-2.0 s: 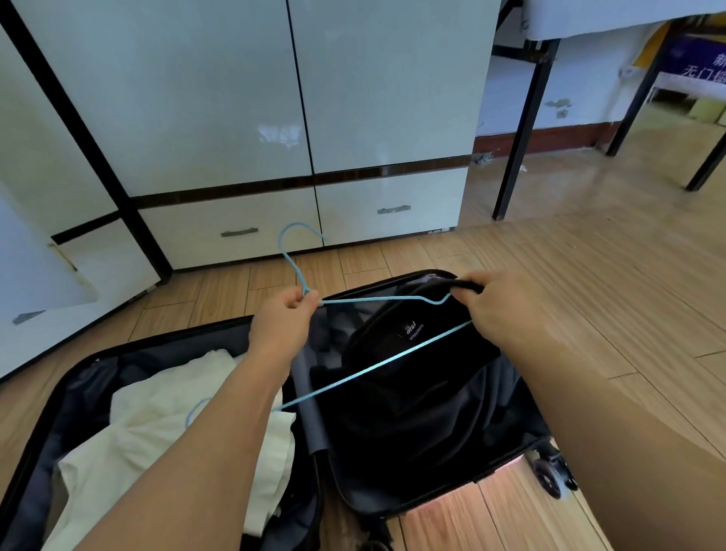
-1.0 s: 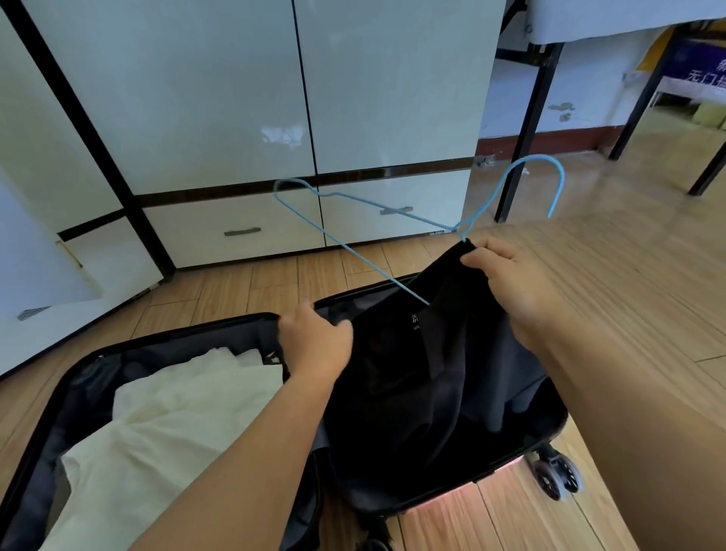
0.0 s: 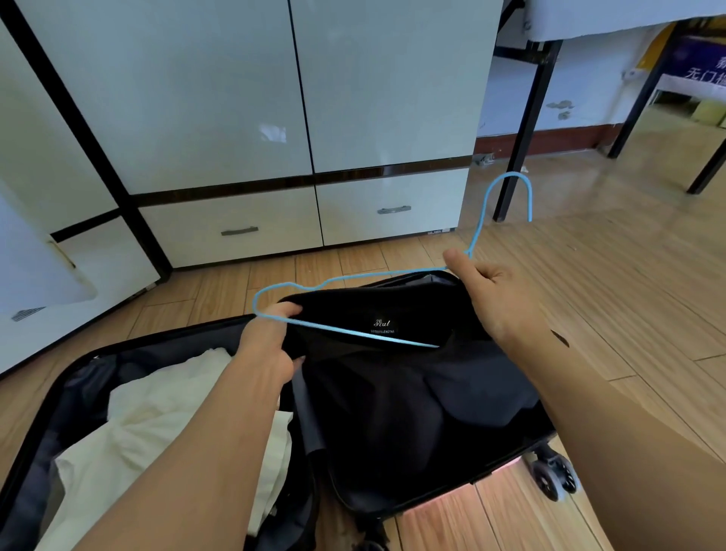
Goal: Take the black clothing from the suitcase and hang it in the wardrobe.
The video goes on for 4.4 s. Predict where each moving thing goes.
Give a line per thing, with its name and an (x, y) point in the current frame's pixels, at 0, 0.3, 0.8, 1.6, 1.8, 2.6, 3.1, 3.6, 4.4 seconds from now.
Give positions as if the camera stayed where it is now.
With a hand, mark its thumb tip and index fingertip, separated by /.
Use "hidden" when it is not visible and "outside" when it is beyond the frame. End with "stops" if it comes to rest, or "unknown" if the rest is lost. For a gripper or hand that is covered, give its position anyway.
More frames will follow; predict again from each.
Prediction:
light blue wire hanger: (454, 293) (458, 295) (421, 297) hidden hidden hidden hidden hidden hidden
left hand: (307, 311)/(307, 308) (298, 316)/(293, 312) (387, 276)/(379, 265) unknown
right hand: (447, 249)/(476, 294) (455, 261)/(471, 290) (406, 265)/(412, 281) unknown

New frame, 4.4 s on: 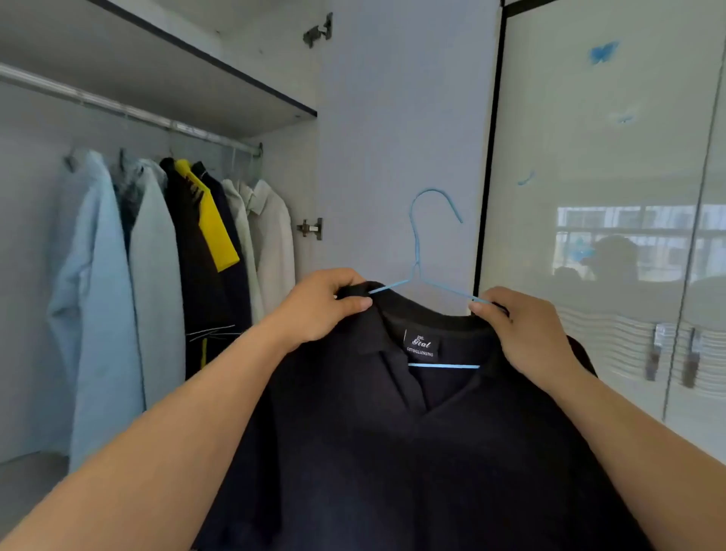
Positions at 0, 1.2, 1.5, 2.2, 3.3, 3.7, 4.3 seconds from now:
black polo shirt: (414, 449) (300, 410) (343, 412) (258, 363) (71, 248) (56, 224) (47, 239)
light blue wire hanger: (417, 295) (279, 278) (312, 256) (235, 202) (33, 131) (28, 107) (25, 128)
left hand: (368, 302)/(368, 303) (303, 324)/(292, 336) (300, 307)/(310, 305) (140, 219)/(157, 213) (30, 175)/(30, 172) (48, 131)/(48, 127) (38, 157)/(61, 174)
right hand: (475, 301)/(475, 317) (287, 299)/(297, 310) (333, 271)/(341, 275) (274, 226)/(283, 236) (66, 153)/(82, 178) (61, 132)/(77, 154) (57, 158)/(73, 170)

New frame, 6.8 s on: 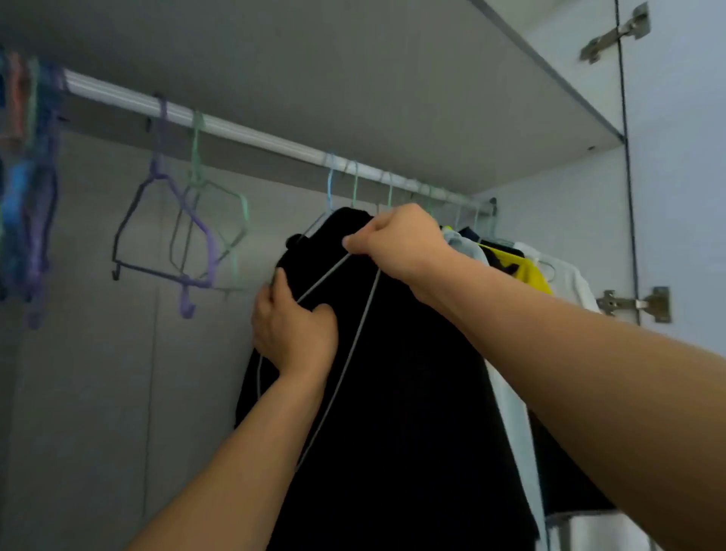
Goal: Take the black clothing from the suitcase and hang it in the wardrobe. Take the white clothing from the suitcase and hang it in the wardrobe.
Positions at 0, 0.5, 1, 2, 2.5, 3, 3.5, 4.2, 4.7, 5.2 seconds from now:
green wire hanger: (318, 324) outside hidden hidden hidden hidden hidden hidden outside hidden
left hand: (314, 303)/(271, 267) (536, 504)/(491, 472) unknown
right hand: (347, 238)/(361, 254) outside unknown

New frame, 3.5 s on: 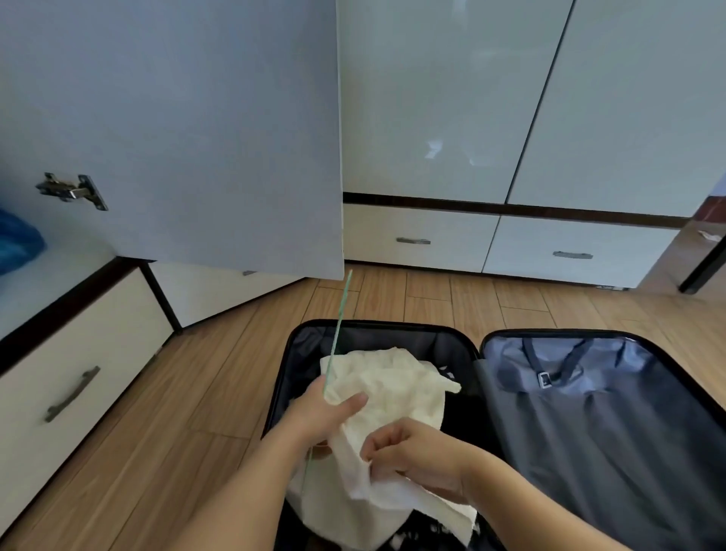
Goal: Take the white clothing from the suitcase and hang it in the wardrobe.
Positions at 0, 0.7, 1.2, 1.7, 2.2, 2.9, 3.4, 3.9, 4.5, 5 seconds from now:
green wire hanger: (331, 358) (597, 113) (345, 176) (398, 293) (413, 367) (448, 326) (510, 259) (551, 267) (521, 250) outside
white short-sleeved blouse: (374, 437) (434, 392) (403, 370) (424, 406) (394, 451) (395, 441) (473, 389) (465, 370) (448, 324) outside
left hand: (366, 400)/(361, 388) (483, 300)/(528, 296) (272, 276)/(289, 257) (347, 385)/(367, 358) (321, 418)/(347, 413) (367, 354)/(373, 342) (466, 379)/(429, 333) (331, 320)/(342, 302) (313, 256)/(313, 237) outside
right hand: (372, 475)/(363, 477) (422, 344)/(417, 338) (501, 348)/(509, 350) (537, 349)/(537, 354) (557, 353)/(544, 346) (467, 311)/(467, 319) (525, 235)/(515, 258) (578, 250)/(563, 259) (524, 228)/(523, 246) outside

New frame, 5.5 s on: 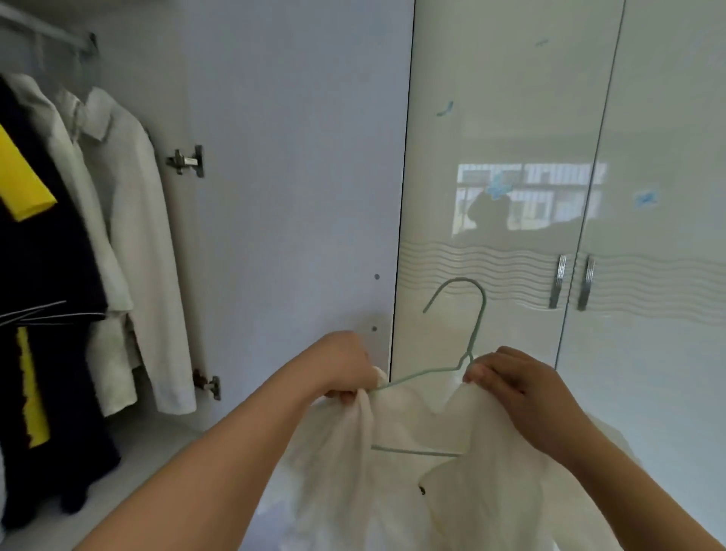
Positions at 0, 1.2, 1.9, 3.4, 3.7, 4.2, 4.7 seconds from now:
green wire hanger: (459, 392) (165, 243) (177, 244) (257, 189) (196, 115) (102, 192) (191, 292)
white short-sleeved blouse: (425, 483) (150, 422) (169, 460) (272, 458) (263, 342) (143, 414) outside
left hand: (364, 379)/(363, 389) (103, 209)/(108, 228) (97, 227)/(108, 249) (156, 174)/(189, 181) (94, 123)/(127, 126) (13, 217)/(69, 196) (199, 348)/(148, 354)
right hand: (468, 369)/(462, 390) (280, 260)/(288, 262) (261, 245)/(270, 259) (382, 303)/(397, 294) (364, 385)/(367, 350) (235, 310)/(245, 325) (179, 321)/(190, 336)

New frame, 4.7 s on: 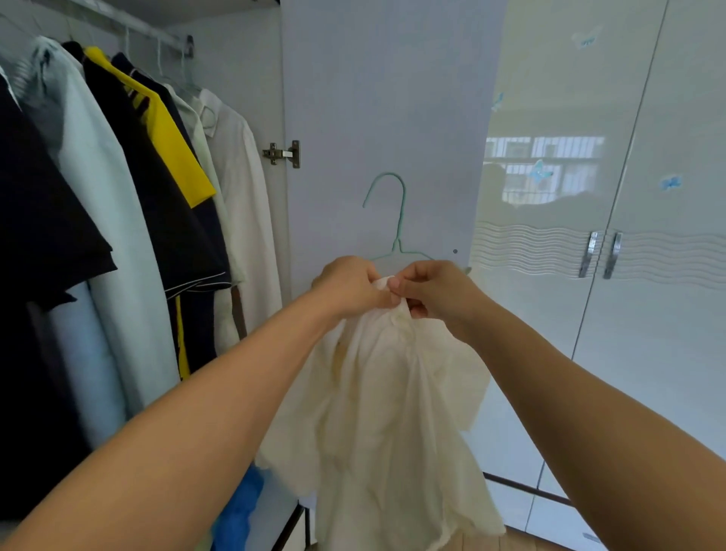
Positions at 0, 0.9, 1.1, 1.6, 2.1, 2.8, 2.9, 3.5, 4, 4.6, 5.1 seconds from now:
green wire hanger: (397, 261) (428, 283) (424, 282) (420, 277) (427, 284) (430, 290) (431, 293) (439, 298) (413, 274) (410, 280) (421, 297)
white short-sleeved blouse: (386, 415) (415, 423) (421, 426) (415, 424) (408, 423) (409, 429) (413, 435) (416, 439) (410, 421) (399, 431) (403, 439)
left hand: (399, 298)/(378, 300) (409, 304)/(403, 302) (406, 298)/(399, 300) (406, 296)/(405, 303) (412, 306)/(412, 300) (407, 308)/(410, 306) (411, 320)/(411, 315) (419, 326)/(410, 322) (391, 289)/(399, 291) (405, 300)/(408, 300) (417, 321)/(394, 323)
right hand: (387, 280)/(389, 290) (418, 303)/(417, 312) (415, 307)/(417, 317) (407, 301)/(414, 307) (416, 306)/(416, 311) (414, 311)/(401, 316) (414, 317)/(406, 317) (418, 319)/(405, 321) (433, 304)/(430, 307) (408, 307)/(410, 309) (412, 319)/(412, 323)

